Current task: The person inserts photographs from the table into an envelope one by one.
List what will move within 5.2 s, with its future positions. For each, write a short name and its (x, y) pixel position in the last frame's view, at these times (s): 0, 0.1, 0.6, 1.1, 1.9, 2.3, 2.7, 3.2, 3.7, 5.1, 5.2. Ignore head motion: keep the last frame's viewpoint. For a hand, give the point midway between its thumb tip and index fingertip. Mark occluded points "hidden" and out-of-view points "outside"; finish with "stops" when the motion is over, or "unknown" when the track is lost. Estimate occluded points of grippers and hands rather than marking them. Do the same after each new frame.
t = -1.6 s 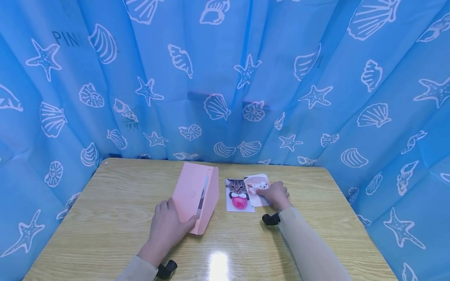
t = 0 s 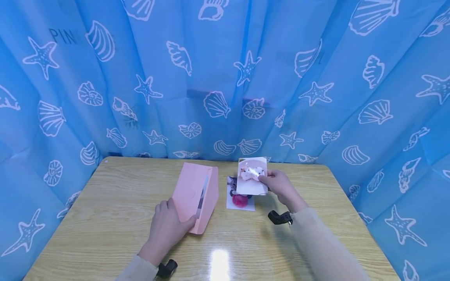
white kitten photograph: (252, 176) (249, 176) (231, 175) (217, 184) (212, 193) (210, 193) (210, 194) (207, 195) (207, 193) hidden hidden
right hand: (265, 178) (262, 178) (245, 179) (233, 186) (225, 194) (223, 190) (224, 192) (218, 194) (214, 195) (230, 181) (235, 180)

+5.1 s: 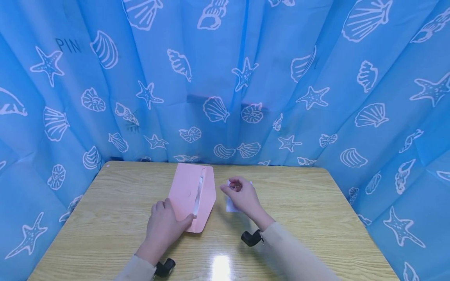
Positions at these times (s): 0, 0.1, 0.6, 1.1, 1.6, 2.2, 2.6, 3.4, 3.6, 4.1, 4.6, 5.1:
tabby cat photograph with pink ball: (231, 202) (231, 202) (231, 202) (231, 202) (234, 192) (234, 192) (234, 193) (233, 193) (234, 192) (232, 190) (230, 181) (219, 171)
right hand: (230, 183) (234, 182) (245, 183) (250, 190) (251, 193) (250, 196) (251, 195) (255, 193) (255, 193) (257, 191) (256, 181) (250, 174)

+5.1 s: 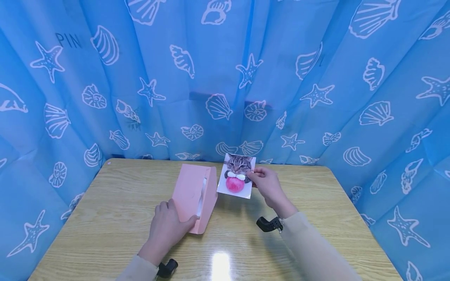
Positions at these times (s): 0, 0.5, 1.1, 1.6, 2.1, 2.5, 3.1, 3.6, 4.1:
tabby cat photograph with pink ball: (236, 176) (224, 179) (221, 185) (216, 192) (212, 197) (210, 197) (209, 199) (207, 198) (204, 196)
right hand: (253, 173) (242, 176) (236, 181) (231, 188) (227, 192) (222, 188) (219, 192) (214, 192) (209, 193)

